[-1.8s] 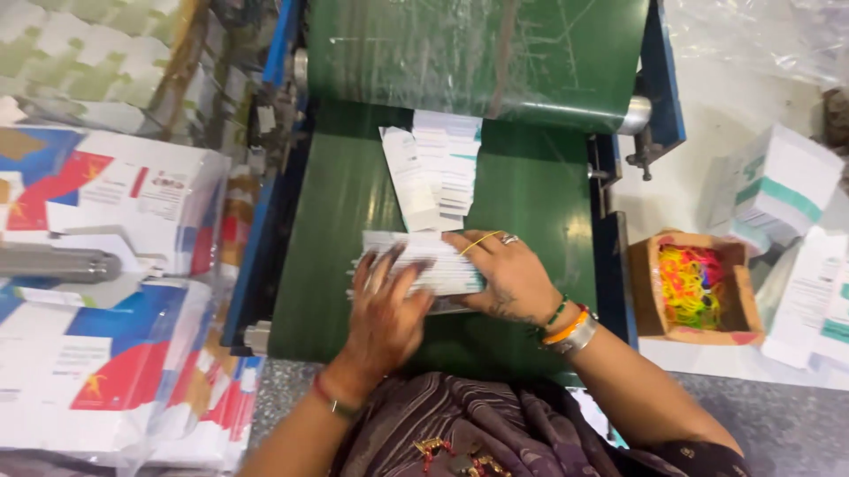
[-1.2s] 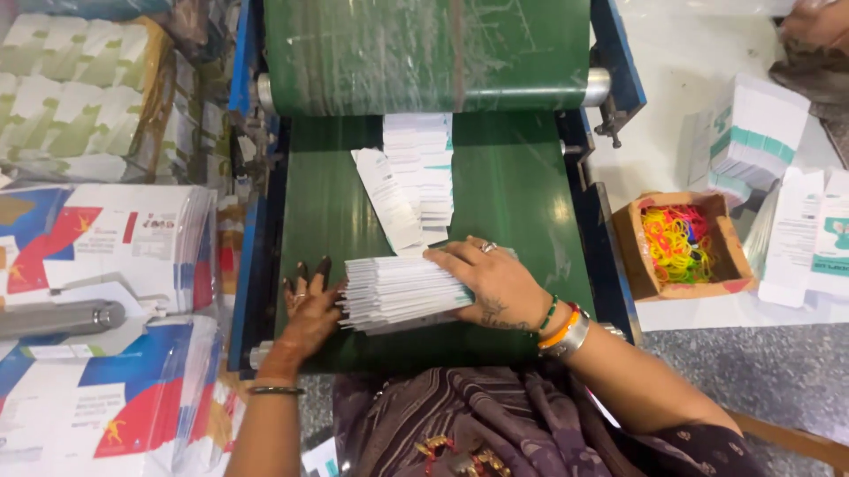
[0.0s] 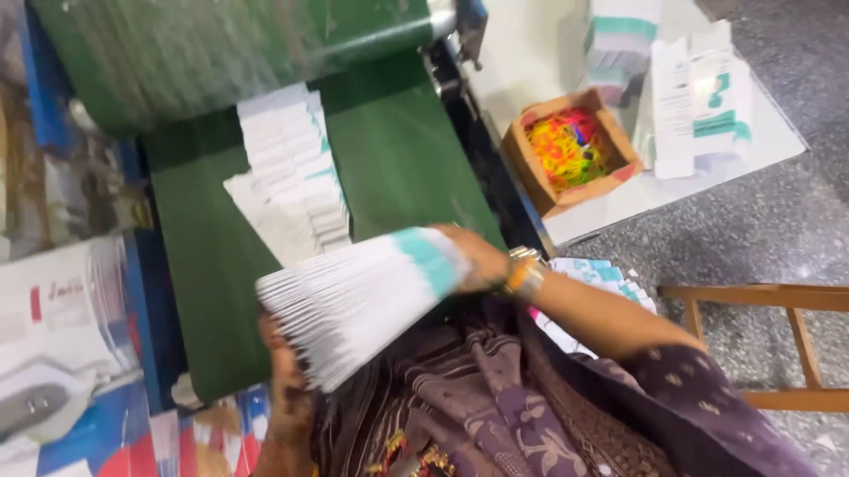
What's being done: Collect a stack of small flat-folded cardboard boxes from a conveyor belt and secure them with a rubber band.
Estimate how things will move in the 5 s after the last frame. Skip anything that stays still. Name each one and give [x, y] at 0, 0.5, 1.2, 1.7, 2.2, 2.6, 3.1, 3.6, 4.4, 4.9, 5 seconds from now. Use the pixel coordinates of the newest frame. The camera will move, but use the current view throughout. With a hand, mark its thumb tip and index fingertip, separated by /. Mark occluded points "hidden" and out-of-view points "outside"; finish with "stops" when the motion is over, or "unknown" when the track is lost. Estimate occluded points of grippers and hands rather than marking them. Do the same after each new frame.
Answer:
stack of white and teal flat cartons: [361, 302] [828, 135] [428, 162] [428, 162] [428, 162] [428, 162] [428, 162] [428, 162] [428, 162] hidden hidden
loose bunch of white and teal flat cartons: [289, 188] [289, 188] [334, 258] [432, 251] [440, 215] [462, 182] [588, 241] [466, 275] [426, 229] [447, 234] [442, 200]
left hand: [375, 324]/[334, 248] [389, 245]/[350, 179] [299, 274]/[295, 272] [410, 304]/[398, 281] [439, 304]/[423, 276] [402, 248]/[400, 281] [337, 233]/[355, 240] [387, 269]/[396, 250] [424, 278]/[403, 232] [430, 269]/[426, 243] [425, 271]/[396, 227]
right hand: [442, 289]/[422, 240] [680, 219]/[725, 200] [510, 104]/[523, 75] [434, 214]/[422, 222] [440, 166]/[435, 180] [455, 203]/[463, 171] [626, 195]/[605, 185] [461, 238]/[440, 227] [440, 264]/[443, 228] [437, 257]/[446, 209] [443, 238]/[447, 214]

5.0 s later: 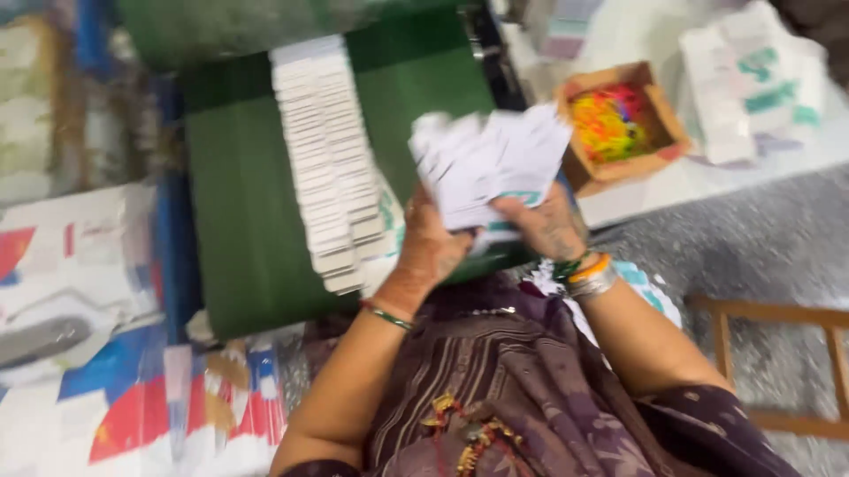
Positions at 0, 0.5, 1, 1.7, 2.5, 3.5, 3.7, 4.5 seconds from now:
loose bunch of white and teal flat cartons: [488, 170] [574, 174] [750, 85] stops
stack of white and teal flat cartons: [332, 166] [332, 166] [360, 185] [376, 166] [436, 206] [410, 186] [403, 207] [395, 193]
left hand: [479, 237]/[454, 188] [320, 281]/[327, 278] [320, 186]/[337, 180] [316, 117]/[357, 120] [433, 231]/[398, 197] [428, 253]/[416, 224] [328, 299]/[318, 224] [403, 231]/[363, 154]
right hand: [501, 204]/[504, 180] [568, 179]/[569, 172] [420, 172]/[396, 191] [404, 87]/[361, 112] [460, 167]/[442, 175] [445, 252]/[446, 165] [466, 235]/[440, 139] [666, 123]/[671, 115]

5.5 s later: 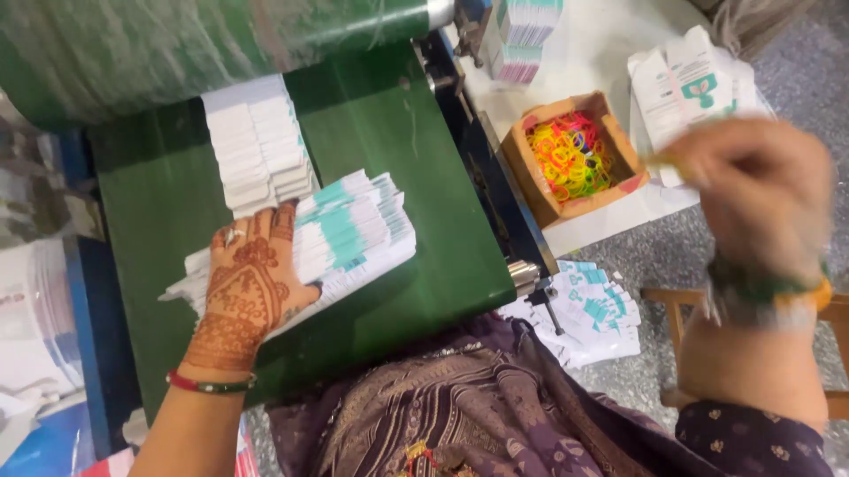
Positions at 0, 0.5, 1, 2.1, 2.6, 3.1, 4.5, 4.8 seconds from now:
stack of white and teal flat cartons: [312, 249] [302, 249] [276, 268] [279, 300] [298, 295] [320, 327] [320, 327] hidden
left hand: [317, 291]/[285, 205] [311, 290]/[287, 200] [314, 300]/[274, 203] [229, 294]/[207, 251] [334, 322]/[290, 239] [179, 389]/[168, 368] [389, 388]/[371, 369] [497, 351]/[488, 319]

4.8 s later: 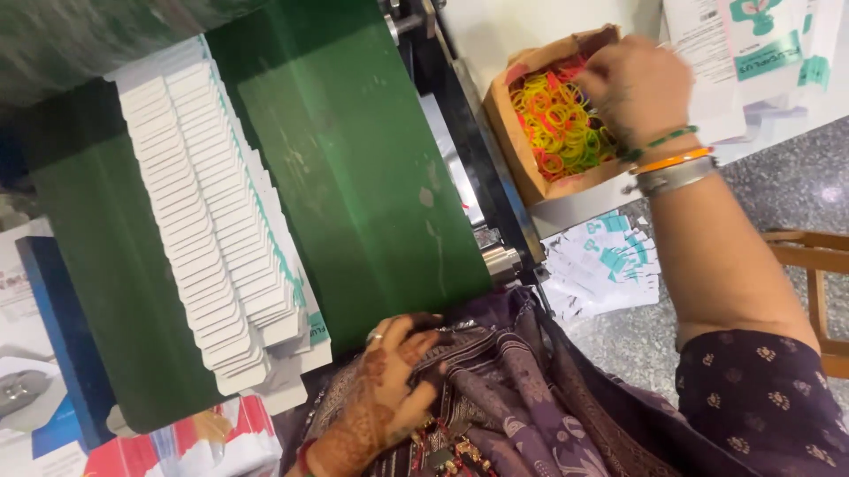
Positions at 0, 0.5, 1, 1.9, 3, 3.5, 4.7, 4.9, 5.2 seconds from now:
stack of white and teal flat cartons: [219, 225] [219, 225] [219, 225] [219, 225] [392, 238] [350, 252] [274, 282] [307, 259] [311, 252]
yellow rubber band: hidden hidden [399, 322] hidden hidden hidden [310, 200] [318, 191] [358, 147]
left hand: [439, 369]/[434, 332] [421, 380]/[424, 337] [406, 344]/[375, 292] [238, 392]/[258, 355] [389, 225]/[343, 208] [311, 219]/[305, 182] [295, 358]/[246, 304] [243, 362]/[92, 305] [327, 292]/[272, 209]
right hand: [585, 70]/[595, 65] [560, 80]/[564, 75] [403, 325]/[402, 316] [358, 295]/[366, 281] [414, 172]/[390, 207] [394, 255]/[378, 213] [310, 331]/[275, 207] [361, 276]/[290, 212] [362, 256]/[349, 129]

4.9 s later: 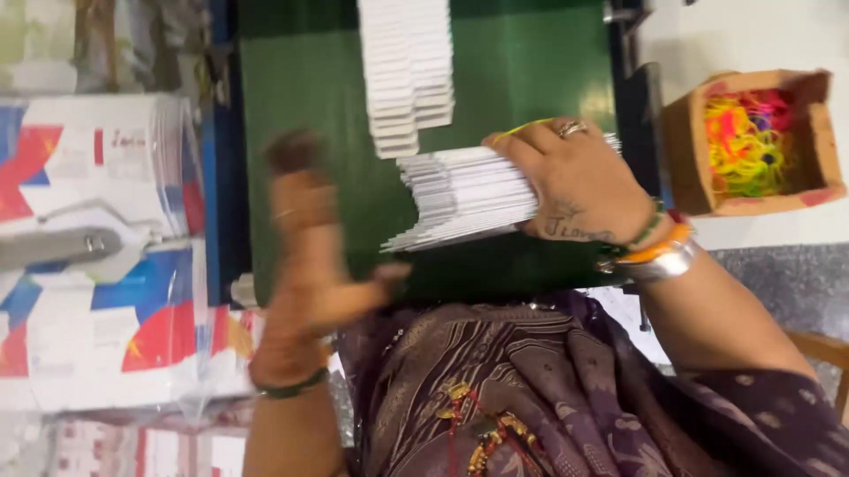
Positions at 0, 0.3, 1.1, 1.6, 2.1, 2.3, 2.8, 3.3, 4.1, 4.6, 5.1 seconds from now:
stack of white and teal flat cartons: [484, 192] [490, 184] [464, 161] [440, 181] [452, 198] [465, 203] [483, 214] [731, 288] outside outside outside
yellow rubber band: [528, 127] [628, 88] [538, 98] [474, 168] [506, 125] hidden hidden hidden hidden hidden hidden
left hand: [402, 270]/[320, 162] [490, 230]/[475, 132] [499, 196]/[495, 83] [365, 237]/[340, 213] [396, 228]/[388, 165] [477, 247]/[464, 142] [474, 318]/[445, 221] [770, 458]/outside [458, 295]/[453, 279] [473, 292]/[473, 274] [535, 299]/[537, 236]
right hand: [527, 225]/[493, 140] [584, 197]/[605, 71] [506, 194]/[506, 110] [488, 213]/[473, 124] [498, 223]/[478, 133] [513, 238]/[487, 137] [570, 256]/[603, 121] [648, 268]/[708, 205] [830, 100]/outside [813, 105]/[812, 99] [551, 261]/[553, 257]

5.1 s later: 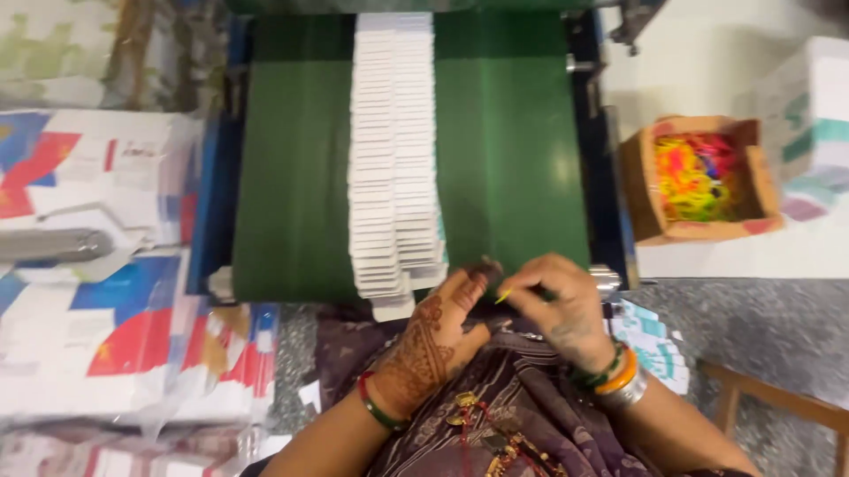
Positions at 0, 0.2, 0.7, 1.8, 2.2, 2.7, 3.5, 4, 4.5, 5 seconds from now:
stack of white and teal flat cartons: [395, 162] [395, 162] [395, 162] [422, 155] [465, 212] [496, 239] [434, 183] [457, 184] [429, 177] [409, 182]
yellow rubber band: [503, 295] [469, 319] [479, 270] hidden hidden hidden [521, 133] [542, 140] [559, 145] [483, 139]
left hand: [488, 327]/[490, 266] [452, 330]/[460, 301] [404, 342]/[365, 280] [395, 92]/[381, 83] [449, 219]/[411, 158] [458, 254]/[410, 173] [421, 291]/[387, 170] [438, 231]/[428, 137] [447, 218]/[441, 132] [462, 178]/[453, 110]
right hand: [506, 292]/[508, 288] [476, 319]/[476, 317] [490, 285]/[466, 276] [443, 64]/[425, 77] [493, 136]/[462, 141] [505, 246]/[475, 229] [479, 230]/[493, 118] [575, 156]/[591, 84] [558, 148]/[564, 118] [456, 209]/[449, 135]

